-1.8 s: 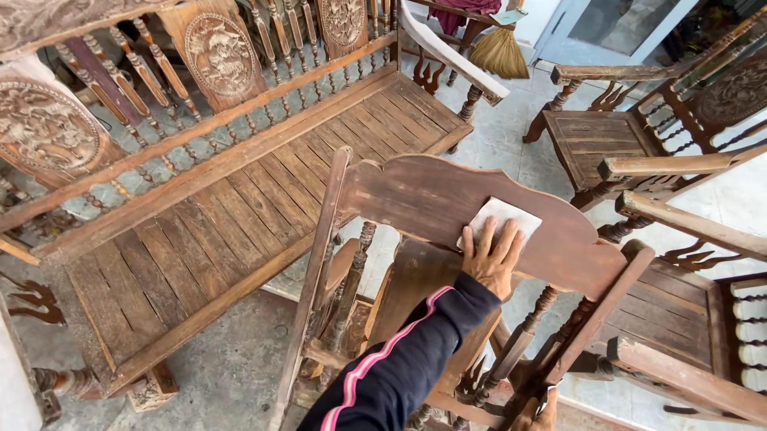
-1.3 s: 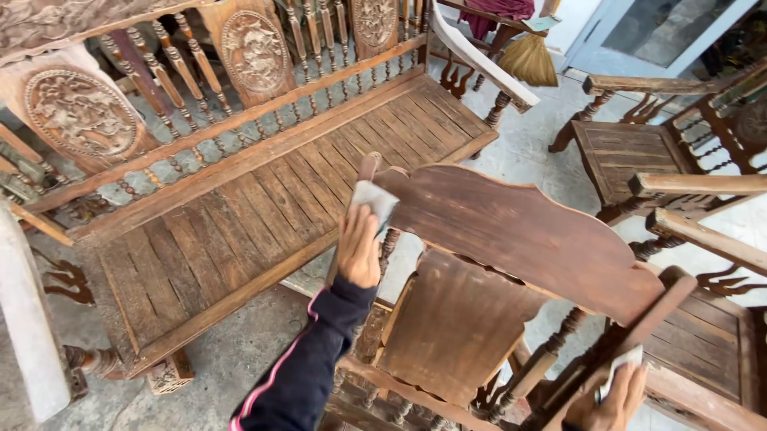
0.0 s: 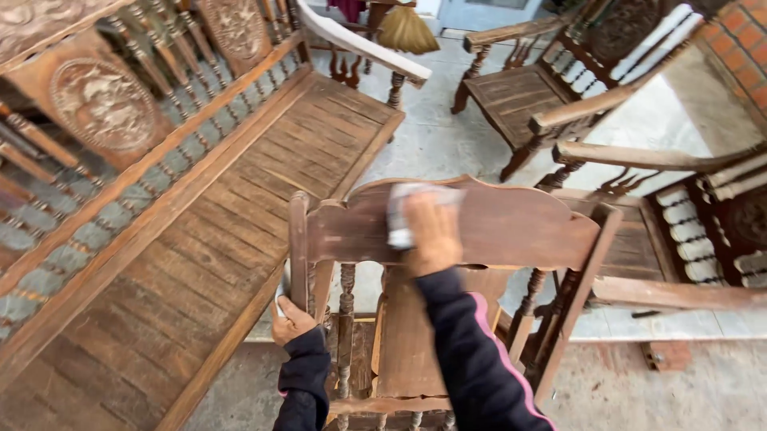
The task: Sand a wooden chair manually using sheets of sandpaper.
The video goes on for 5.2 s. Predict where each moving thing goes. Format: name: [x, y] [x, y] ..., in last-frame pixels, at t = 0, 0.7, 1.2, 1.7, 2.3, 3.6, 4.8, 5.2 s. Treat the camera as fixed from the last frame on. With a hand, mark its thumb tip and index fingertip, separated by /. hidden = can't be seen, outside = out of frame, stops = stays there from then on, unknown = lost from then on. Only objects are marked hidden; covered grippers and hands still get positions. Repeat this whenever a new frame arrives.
folded grey-white sandpaper sheet: [421, 212] [478, 210] [332, 258] [341, 248] [364, 259] [495, 243] [507, 215] [379, 227]
right hand: [425, 238]/[410, 201] [468, 233]/[476, 195] [330, 281]/[313, 248] [358, 270]/[318, 252] [386, 283]/[345, 271] [476, 266]/[483, 233] [473, 236]/[482, 200] [388, 248]/[368, 212]

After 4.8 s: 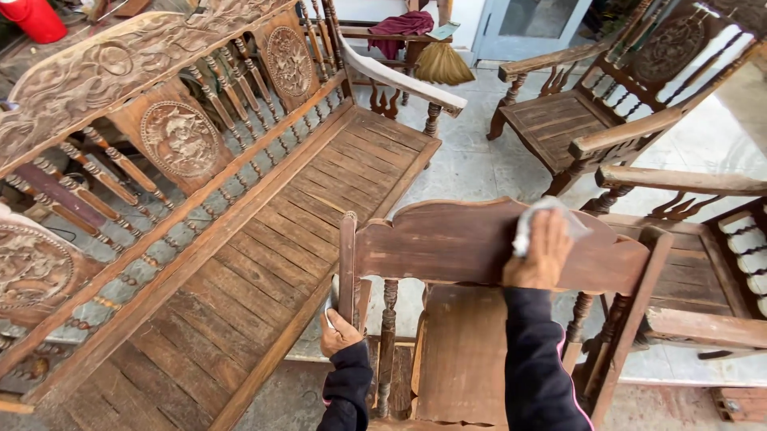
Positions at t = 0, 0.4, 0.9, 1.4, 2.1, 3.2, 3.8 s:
folded grey-white sandpaper sheet: [331, 303] [324, 310] [321, 307] [322, 300] [322, 304] [312, 303] [315, 299]
folded grey-white sandpaper sheet: [548, 227] [422, 241] [427, 265] [542, 252] [501, 341] [500, 326] [445, 313]
left hand: [331, 310]/[331, 313] [331, 312]/[326, 314] [327, 308]/[315, 312] [333, 303]/[322, 306] [327, 303]/[319, 303] [317, 306]/[310, 302] [317, 308]/[307, 307]
right hand: [515, 249]/[522, 213] [431, 261]/[412, 226] [430, 283]/[412, 251] [513, 272]/[546, 239] [483, 367]/[495, 329] [488, 353]/[490, 313] [437, 333]/[428, 301]

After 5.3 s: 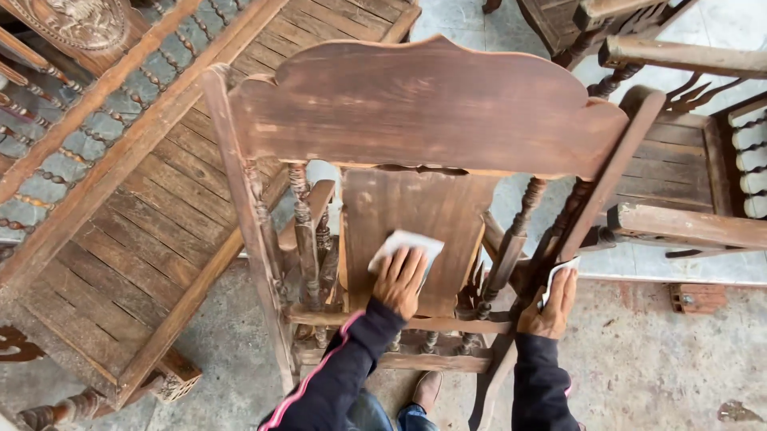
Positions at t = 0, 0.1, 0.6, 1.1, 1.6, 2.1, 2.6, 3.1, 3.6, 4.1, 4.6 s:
folded grey-white sandpaper sheet: [405, 255] [436, 217] [451, 240] [457, 265] [452, 288] [459, 274] [382, 226] [377, 232] stops
folded grey-white sandpaper sheet: [560, 278] [563, 284] [554, 313] [542, 322] [538, 326] [553, 327] [494, 260] [493, 252] [502, 220] [517, 193] [509, 210]
left hand: [412, 279]/[423, 256] [442, 242]/[456, 215] [462, 266]/[471, 247] [459, 286]/[474, 267] [454, 308]/[466, 287] [458, 297]/[477, 280] [406, 248]/[401, 224] [399, 249]/[395, 229] [401, 251]/[395, 229] stops
right hand: [544, 288]/[566, 270] [548, 295]/[567, 274] [538, 325]/[556, 304] [523, 341]/[541, 311] [519, 344]/[538, 314] [535, 340]/[553, 316] [487, 268]/[501, 245] [484, 268]/[508, 237] [495, 243]/[518, 207] [502, 199]/[526, 170] [501, 222]/[517, 194]

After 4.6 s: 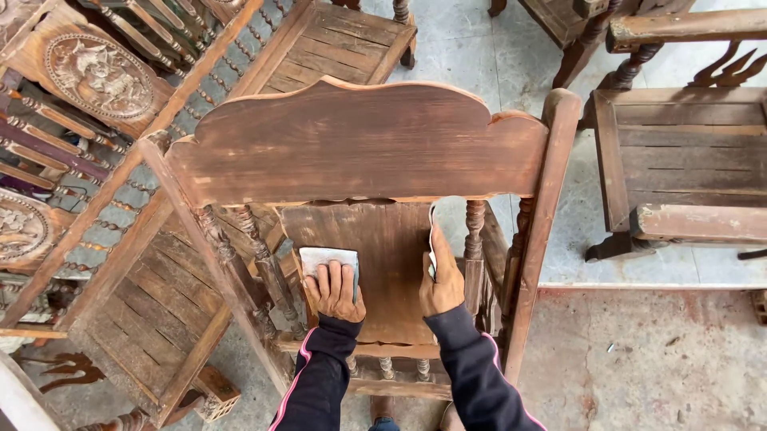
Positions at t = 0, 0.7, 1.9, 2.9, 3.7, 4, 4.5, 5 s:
folded grey-white sandpaper sheet: [433, 239] [439, 226] [429, 232] [435, 274] [429, 248] [434, 319] [435, 298] [417, 285]
right hand: [428, 252]/[436, 223] [432, 222]/[440, 191] [421, 246]/[434, 213] [428, 274]/[438, 247] [421, 262]/[432, 232] [430, 320]/[437, 295] [427, 302]/[438, 269] [409, 293]/[427, 264]

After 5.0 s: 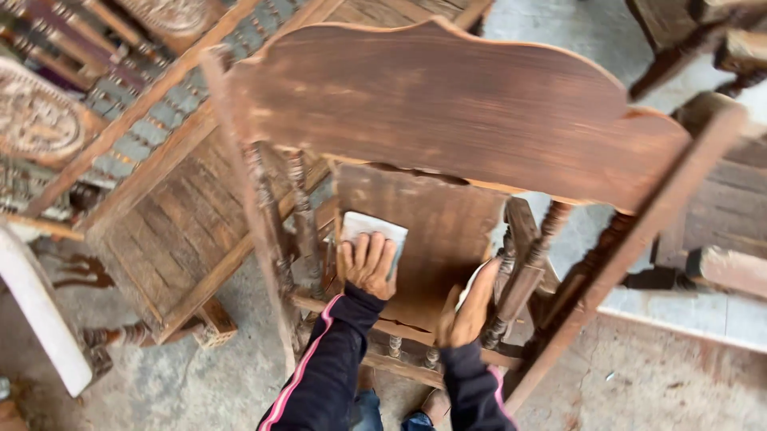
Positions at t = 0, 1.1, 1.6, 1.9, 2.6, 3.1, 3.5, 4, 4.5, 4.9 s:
folded grey-white sandpaper sheet: [373, 238] [368, 184] [364, 185] [358, 291] [356, 249] [366, 196] [350, 184] [347, 220] [326, 251] [347, 292]
folded grey-white sandpaper sheet: [472, 284] [484, 294] [477, 292] [471, 290] [477, 274] [473, 276] [470, 278] [466, 277] [473, 279] [474, 283]
left hand: [394, 264]/[391, 240] [396, 214]/[380, 181] [392, 217]/[376, 186] [374, 310]/[369, 285] [355, 245]/[366, 237] [360, 200]/[365, 202] [345, 182]/[353, 171] [346, 219]/[350, 200] [326, 239]/[331, 218] [344, 287]/[357, 293]
right hand: [459, 290]/[490, 263] [466, 303]/[491, 279] [463, 294]/[487, 270] [459, 294]/[479, 272] [461, 276]/[487, 258] [458, 277]/[484, 260] [455, 277]/[480, 261] [450, 277]/[477, 259] [456, 280]/[480, 261] [463, 282]/[487, 265]

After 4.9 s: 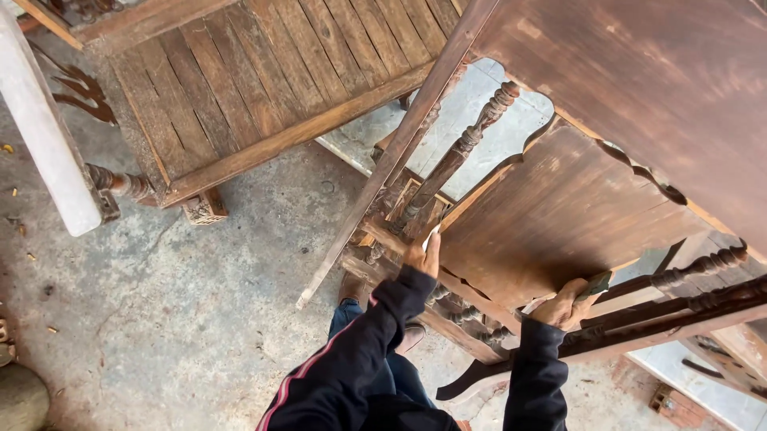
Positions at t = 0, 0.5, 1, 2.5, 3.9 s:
folded grey-white sandpaper sheet: [430, 239] [444, 218] [484, 191] stops
folded grey-white sandpaper sheet: [590, 287] [602, 286] [586, 283] [694, 250] [617, 263]
left hand: [434, 236]/[435, 243] [449, 223]/[445, 238] [501, 197]/[481, 170] stops
right hand: [582, 284]/[607, 275] [595, 284]/[614, 273] [574, 286]/[567, 278] [670, 250]/[702, 235] [605, 259]/[618, 250]

